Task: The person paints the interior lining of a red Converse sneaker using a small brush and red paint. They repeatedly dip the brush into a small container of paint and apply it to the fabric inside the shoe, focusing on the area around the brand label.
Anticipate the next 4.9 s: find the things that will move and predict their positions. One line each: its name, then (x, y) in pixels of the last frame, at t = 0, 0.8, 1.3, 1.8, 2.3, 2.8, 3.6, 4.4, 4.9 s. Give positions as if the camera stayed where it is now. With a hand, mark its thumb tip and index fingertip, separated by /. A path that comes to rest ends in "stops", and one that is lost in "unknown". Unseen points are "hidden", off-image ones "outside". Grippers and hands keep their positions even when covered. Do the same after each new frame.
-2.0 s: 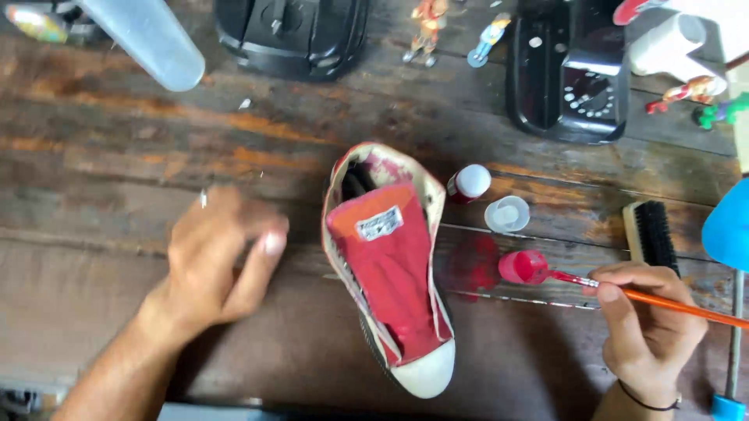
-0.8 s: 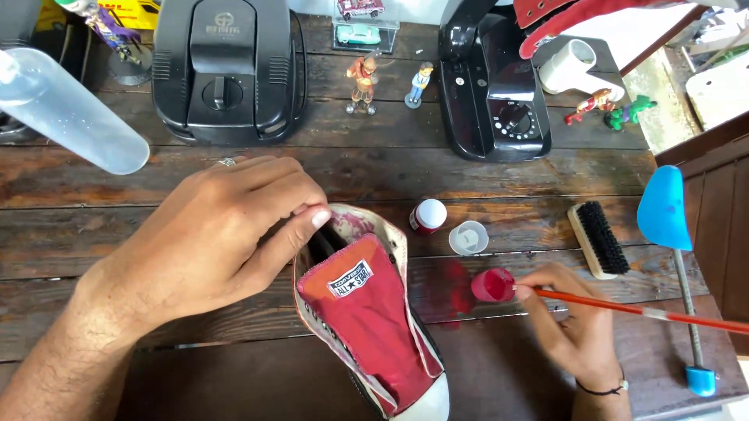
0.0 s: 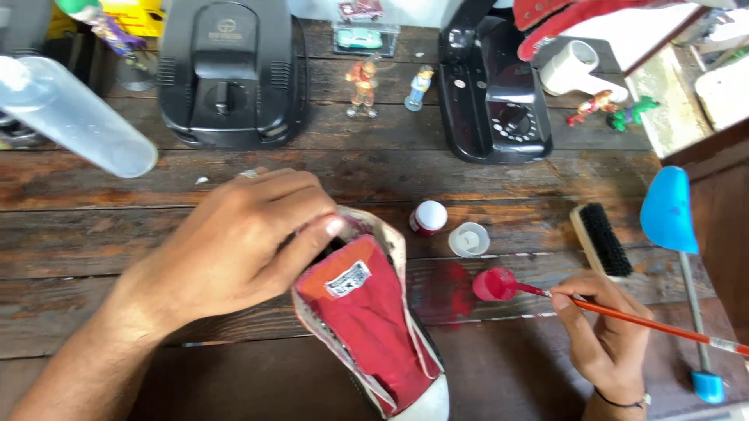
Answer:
orange-handled paintbrush: (641, 322) (536, 280) (470, 297) (476, 296) (467, 305) (470, 307) (620, 271) (695, 308) (677, 311)
red Converse sneaker: (369, 322) (369, 309) (368, 303) (366, 303) (369, 303) (368, 302) (375, 302) (385, 311) (383, 309)
left hand: (338, 225)/(325, 229) (352, 234)/(345, 251) (354, 230)/(344, 247) (355, 228)/(350, 242) (358, 229)/(352, 241) (357, 227)/(350, 241) (363, 227)/(357, 237) (340, 273)/(339, 275) (338, 278)/(335, 275)
right hand: (559, 291)/(555, 295) (449, 266)/(440, 252) (417, 269)/(410, 268) (425, 272)/(419, 271) (413, 278)/(405, 273) (418, 280)/(409, 269) (554, 269)/(545, 259) (550, 288)/(542, 287) (569, 294)/(561, 289)

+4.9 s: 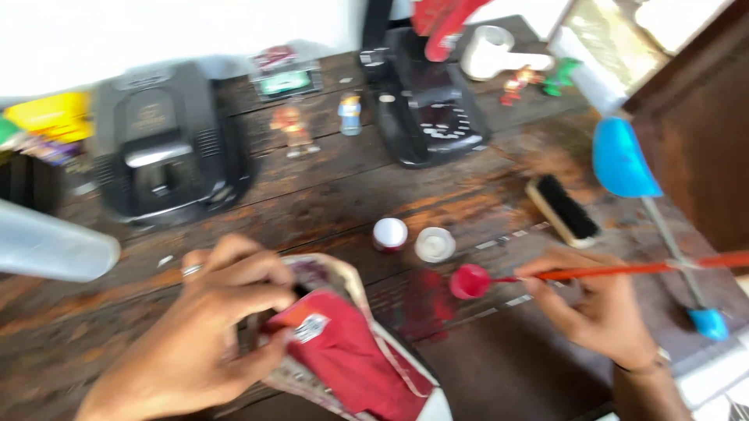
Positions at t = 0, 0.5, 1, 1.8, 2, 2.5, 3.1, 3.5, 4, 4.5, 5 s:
orange-handled paintbrush: (626, 270) (443, 343) (396, 350) (393, 354) (395, 355) (396, 356) (396, 357) (400, 357) (391, 357) stops
red Converse sneaker: (345, 349) (322, 351) (312, 350) stops
left hand: (286, 334)/(280, 333) (293, 343)/(249, 335) (296, 325)/(267, 330) (294, 322)/(276, 328) stops
right hand: (527, 279)/(519, 276) (388, 336)/(377, 326) (360, 329)/(355, 325) (354, 331)/(347, 328) (353, 329)/(348, 329) (353, 331)/(349, 330) (354, 333)/(351, 338) (371, 338)/(369, 333) (352, 333)/(340, 330) (352, 333)/(343, 331) (354, 335)/(345, 333)

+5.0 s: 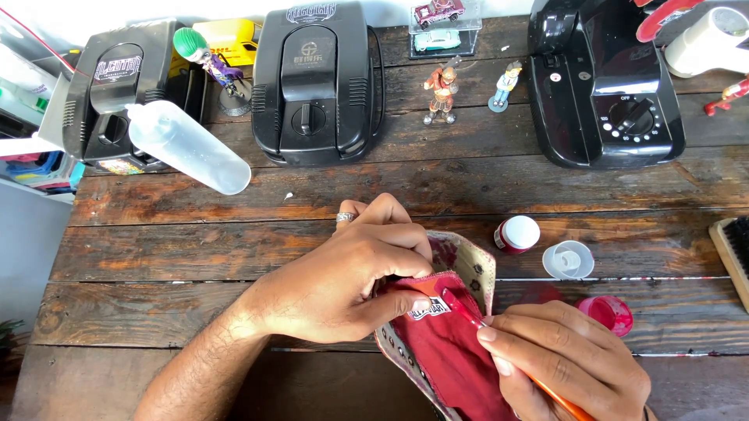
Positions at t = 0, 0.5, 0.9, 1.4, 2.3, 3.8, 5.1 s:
orange-handled paintbrush: (541, 384) (545, 386) (554, 384) (557, 384) outside (709, 317) (582, 314)
red Converse sneaker: (448, 339) (448, 339) (449, 340) (450, 340) (461, 354) (446, 347) (416, 339)
left hand: (432, 302)/(416, 304) (433, 303)/(411, 303) (437, 301)/(417, 304) (436, 301)/(423, 306) (428, 294)/(438, 288) (415, 284)/(401, 307) (412, 278)/(409, 304)
right hand: (494, 340)/(484, 335) (492, 338)/(486, 341) (505, 337)/(499, 335) (507, 331)/(495, 329) (738, 331)/(731, 322) (617, 323)/(604, 303) (495, 315)/(489, 300)

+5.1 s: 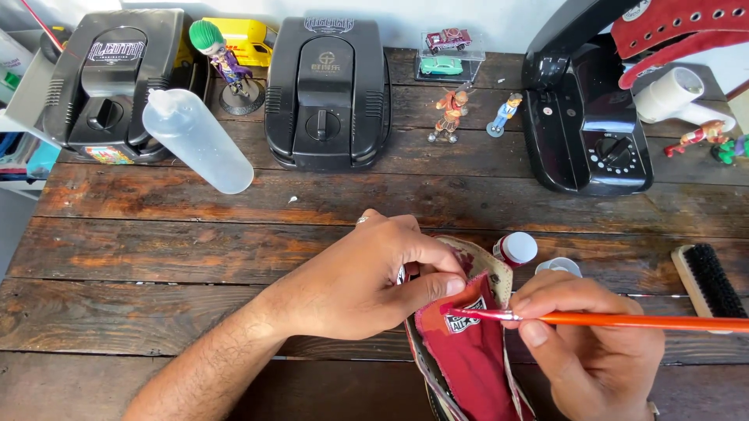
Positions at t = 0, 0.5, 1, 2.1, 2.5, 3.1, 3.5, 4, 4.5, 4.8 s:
orange-handled paintbrush: (614, 320) (616, 324) (621, 323) (624, 328) (621, 330) (621, 376) (603, 371) (680, 370) outside outside
red Converse sneaker: (463, 341) (465, 342) (468, 343) (470, 342) (471, 343) (473, 346) (473, 346) (476, 347) (499, 355) (501, 359)
left hand: (461, 282)/(453, 308) (462, 287)/(453, 310) (467, 295)/(454, 315) (459, 287)/(494, 298) (460, 291)/(492, 306) (464, 300)/(491, 304) (462, 300)/(491, 301) (454, 297)/(490, 295) stops
right hand: (530, 321)/(523, 307) (519, 319)/(513, 311) (529, 317)/(523, 309) (538, 320)/(531, 309) (516, 320)/(509, 315) (508, 320)/(504, 323) (514, 315)/(507, 318) (621, 350)/(619, 336) (668, 360)/(658, 354) (638, 346)/(632, 336)

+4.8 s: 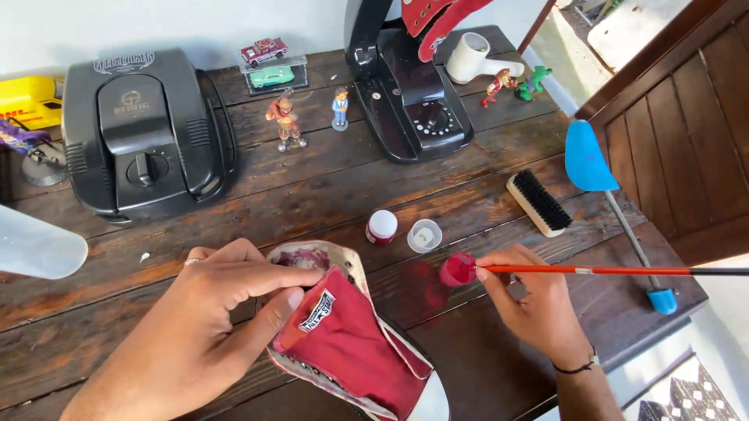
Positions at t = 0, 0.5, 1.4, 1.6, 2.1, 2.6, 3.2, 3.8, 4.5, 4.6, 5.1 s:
orange-handled paintbrush: (609, 270) (600, 271) (452, 288) (445, 301) (448, 287) (442, 267) (427, 269) (422, 297) (414, 309) (414, 309) (417, 318)
red Converse sneaker: (351, 336) (343, 338) (316, 330) (318, 331) (315, 331) (317, 330) (317, 335) stops
left hand: (294, 301)/(329, 279) (294, 301)/(325, 278) (281, 288)/(313, 282) (281, 288)/(315, 280) (288, 294)/(317, 287) (293, 299)/(323, 292) (296, 301)/(316, 309) (292, 298)/(313, 305) stops
right hand: (482, 272)/(477, 265) (517, 268)/(512, 264) (374, 282)/(375, 271) (354, 295)/(353, 288) (362, 284)/(363, 277) (372, 297)/(373, 286) (326, 304)/(326, 296) (325, 303)/(325, 303) (313, 317)/(312, 315) (312, 319)/(311, 317) (318, 305)/(318, 305)

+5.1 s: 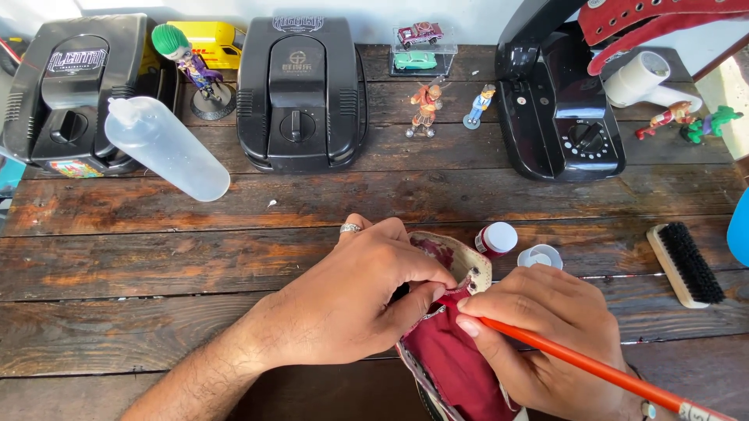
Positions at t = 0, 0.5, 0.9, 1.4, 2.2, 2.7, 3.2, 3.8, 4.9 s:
orange-handled paintbrush: (591, 366) (590, 370) (666, 327) outside outside (700, 316) (610, 312) (629, 304) (637, 320)
red Converse sneaker: (453, 340) (452, 341) (453, 338) (481, 347) (482, 353) (471, 345) (454, 331) (465, 330) (474, 334)
left hand: (438, 291)/(454, 306) (436, 291)/(454, 302) (428, 282)/(441, 300) (427, 284)/(465, 265) (420, 278)/(432, 261) (423, 271)/(426, 268) (417, 268)/(416, 260) (419, 266)/(424, 266) (421, 283)/(465, 254)
right hand: (466, 311)/(467, 311) (473, 316)/(472, 319) (601, 317)/(597, 294) (660, 321)/(651, 330) (665, 320)/(658, 327) (623, 314)/(607, 303) (486, 294)/(477, 287) (507, 287)/(499, 281) (527, 290)/(515, 289)

